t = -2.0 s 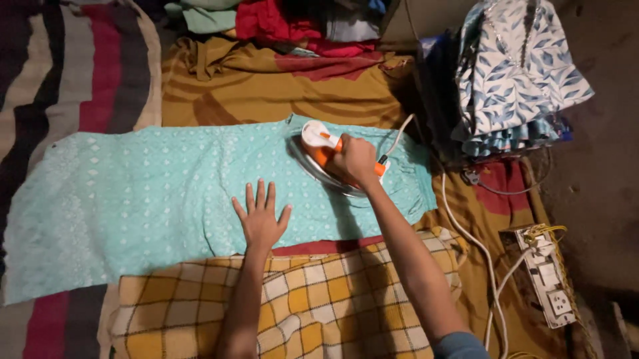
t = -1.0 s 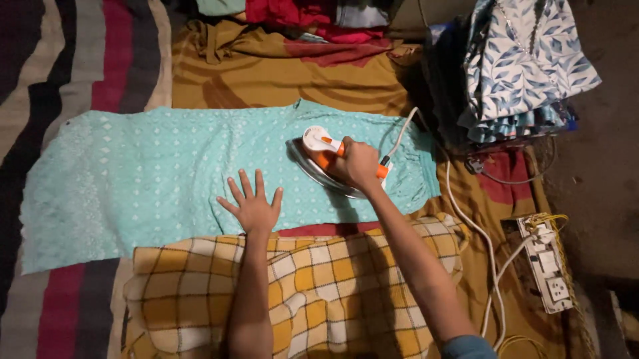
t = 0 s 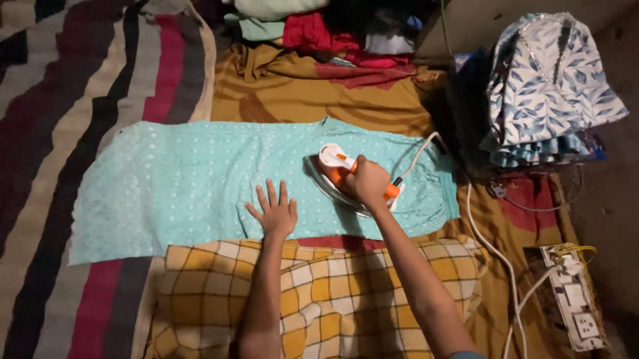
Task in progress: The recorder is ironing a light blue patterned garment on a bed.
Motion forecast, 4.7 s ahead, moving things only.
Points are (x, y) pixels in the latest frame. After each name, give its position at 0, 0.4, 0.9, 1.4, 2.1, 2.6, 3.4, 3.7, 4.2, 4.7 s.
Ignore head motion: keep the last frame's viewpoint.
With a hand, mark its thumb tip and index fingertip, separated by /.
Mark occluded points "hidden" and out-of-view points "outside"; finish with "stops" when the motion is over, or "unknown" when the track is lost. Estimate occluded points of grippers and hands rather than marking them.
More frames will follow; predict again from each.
orange and white electric iron: (351, 179) (355, 175) (354, 169) (353, 165) (351, 157) (357, 158) (358, 166) (362, 182) (361, 147) (364, 191)
left hand: (293, 200)/(281, 182) (297, 197)/(284, 178) (295, 199)/(283, 180) (296, 198)/(285, 180) (301, 204)/(283, 182) (303, 212)/(287, 187) (304, 212)/(285, 188) (302, 212)/(283, 187) (304, 212)/(284, 187) (309, 238)/(284, 183)
right hand: (355, 171)/(360, 166) (356, 169)/(360, 164) (355, 164)/(361, 160) (358, 159)/(361, 152) (355, 150)/(359, 144) (360, 153)/(363, 147) (350, 168)/(358, 161) (361, 180)/(364, 172) (361, 142)/(365, 137) (365, 188)/(370, 180)

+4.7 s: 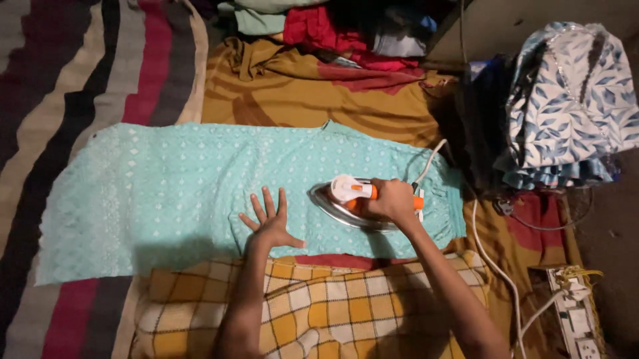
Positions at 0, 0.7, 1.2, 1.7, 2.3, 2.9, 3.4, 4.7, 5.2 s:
orange and white electric iron: (365, 202) (364, 158) (370, 201) (368, 149) (382, 142) (372, 173) (358, 187) (349, 175) (360, 195)
left hand: (304, 250)/(278, 190) (311, 249)/(282, 192) (300, 236)/(282, 194) (300, 205)/(277, 185) (296, 208)/(275, 186) (302, 203)/(279, 179) (291, 211)/(268, 193) (293, 198)/(270, 177) (294, 205)/(271, 182)
right hand: (367, 198)/(372, 190) (362, 152)/(371, 149) (370, 189)/(375, 183) (367, 144)/(376, 138) (308, 157)/(299, 125) (366, 167)/(368, 150) (348, 195)/(348, 171) (361, 174)/(354, 155) (365, 191)/(366, 177)

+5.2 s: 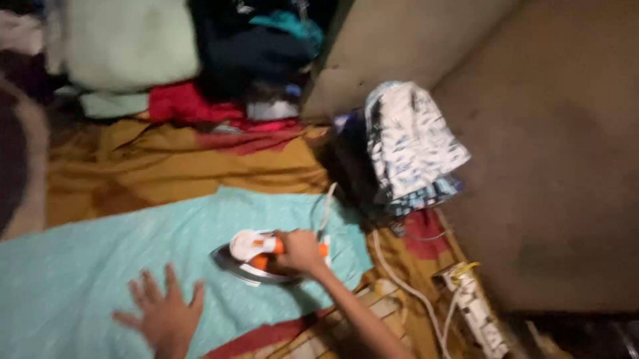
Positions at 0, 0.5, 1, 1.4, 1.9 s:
orange and white electric iron: (270, 256) (287, 269) (297, 255) (276, 236) (279, 265)
left hand: (200, 282)/(168, 263) (214, 294)/(200, 279) (213, 284)/(188, 265) (199, 283)/(167, 264) (211, 286)/(181, 267)
right hand: (274, 251)/(274, 235) (291, 263)/(290, 251) (295, 256)/(293, 242) (269, 234)/(268, 222) (279, 267)/(276, 250)

